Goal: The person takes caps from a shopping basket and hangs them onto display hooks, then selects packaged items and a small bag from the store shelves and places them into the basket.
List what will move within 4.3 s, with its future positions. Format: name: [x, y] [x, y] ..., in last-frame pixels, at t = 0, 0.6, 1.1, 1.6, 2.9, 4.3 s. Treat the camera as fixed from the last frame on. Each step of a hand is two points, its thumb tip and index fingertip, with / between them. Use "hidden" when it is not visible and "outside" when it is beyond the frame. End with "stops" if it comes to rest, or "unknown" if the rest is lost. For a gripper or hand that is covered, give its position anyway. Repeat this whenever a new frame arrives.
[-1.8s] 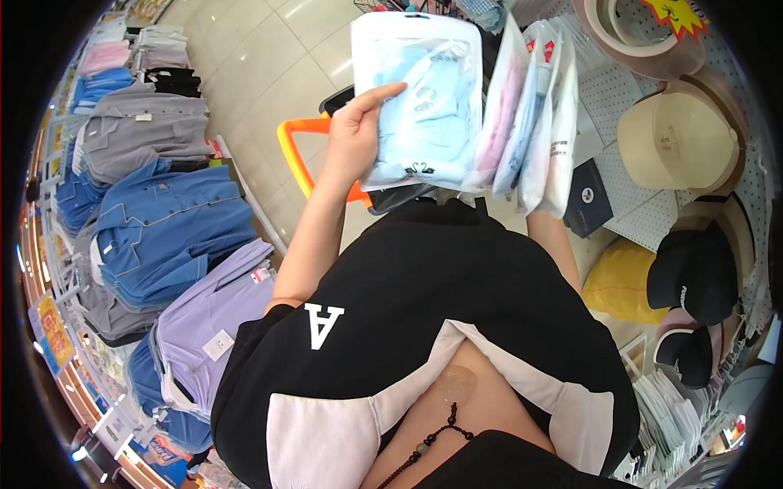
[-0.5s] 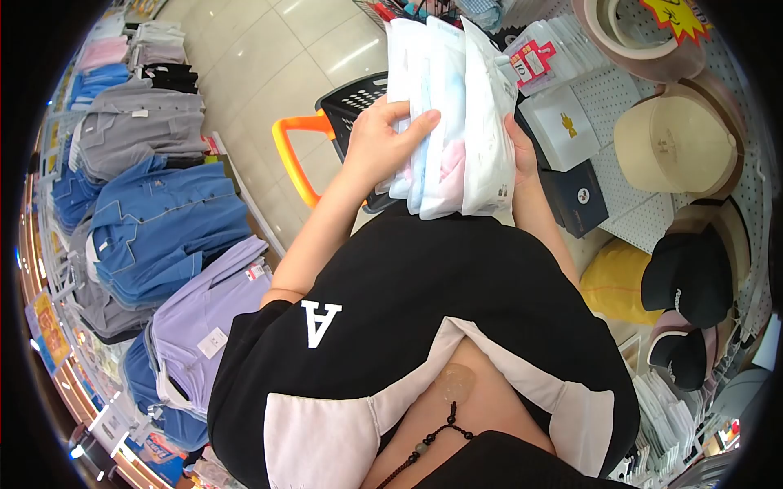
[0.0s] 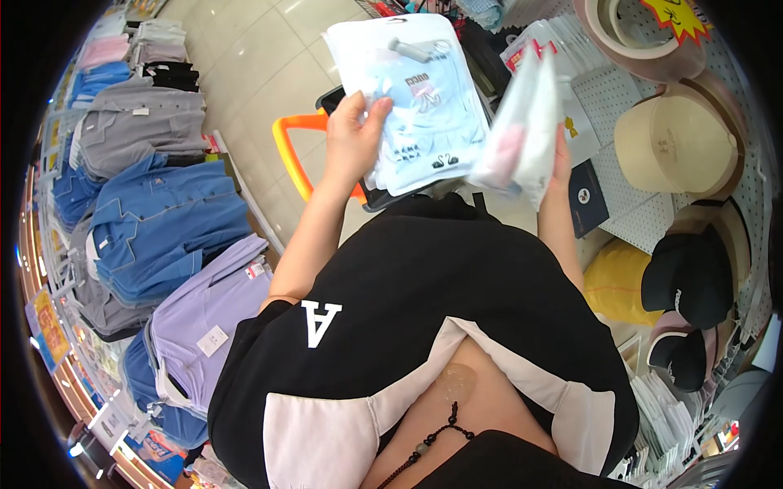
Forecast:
stack of packaged face masks: [428, 108] [455, 117] [460, 118] [421, 110] [383, 166] [430, 120]
left hand: [390, 103]/[383, 102] [405, 117]/[423, 104] [423, 117]/[420, 116] [383, 110]/[386, 111] [369, 155]/[360, 138] [444, 161]/[441, 146]
right hand: [556, 124]/[531, 111] [544, 101]/[510, 89] [526, 105]/[498, 96] [620, 120]/[598, 102] [397, 147]/[412, 126] [462, 141]/[458, 151]

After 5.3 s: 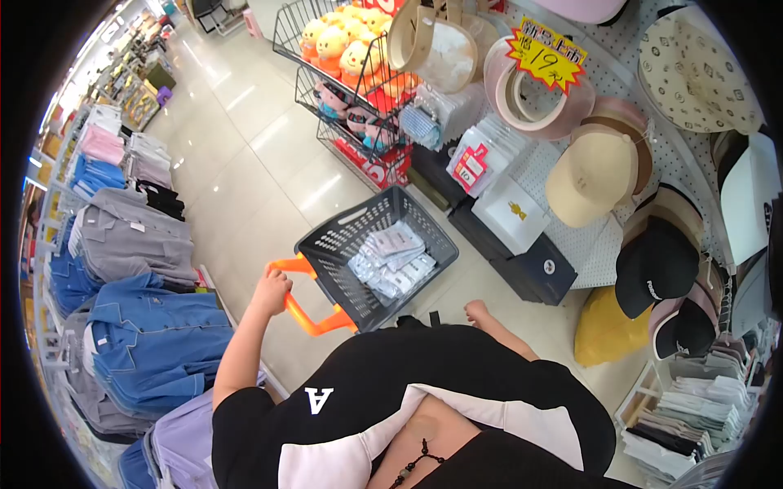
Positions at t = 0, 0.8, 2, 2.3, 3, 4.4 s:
dark shopping basket with orange handle: [373, 259] [362, 309] [270, 219] [260, 192] [240, 139] [238, 128]
small blue checkered pouch: [420, 126] [420, 126] [420, 126] [420, 126] [420, 126] [398, 135]
left hand: [282, 297]/[287, 292] [374, 361]/[366, 358] [267, 269]/[259, 266] [249, 238]/[240, 238] [227, 171]/[221, 171] [221, 160]/[215, 162]
right hand: [464, 307]/[464, 310] [407, 347]/[403, 330] [280, 261]/[280, 256] [261, 231]/[263, 229] [238, 164]/[239, 163] [391, 113]/[401, 117]

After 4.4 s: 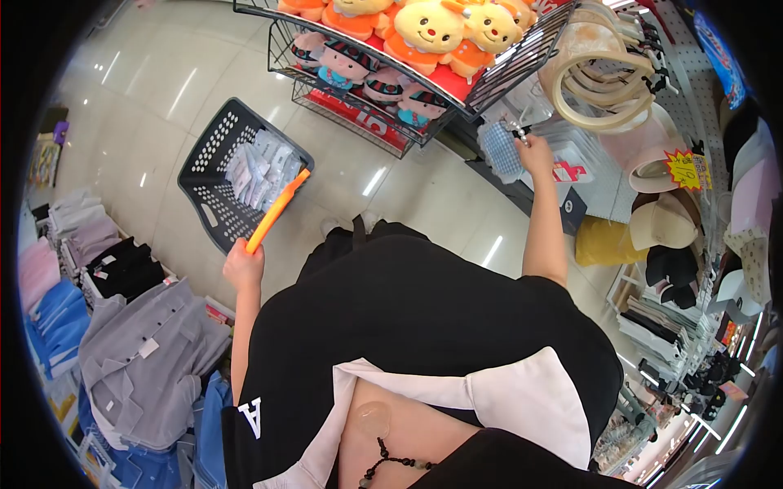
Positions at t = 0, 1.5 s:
dark shopping basket with orange handle: [245, 174] [182, 190]
small blue checkered pouch: [500, 150] [255, 161]
left hand: [255, 244]/[247, 250] [227, 232]/[218, 233]
right hand: [515, 141]/[523, 144] [236, 159]/[241, 155]

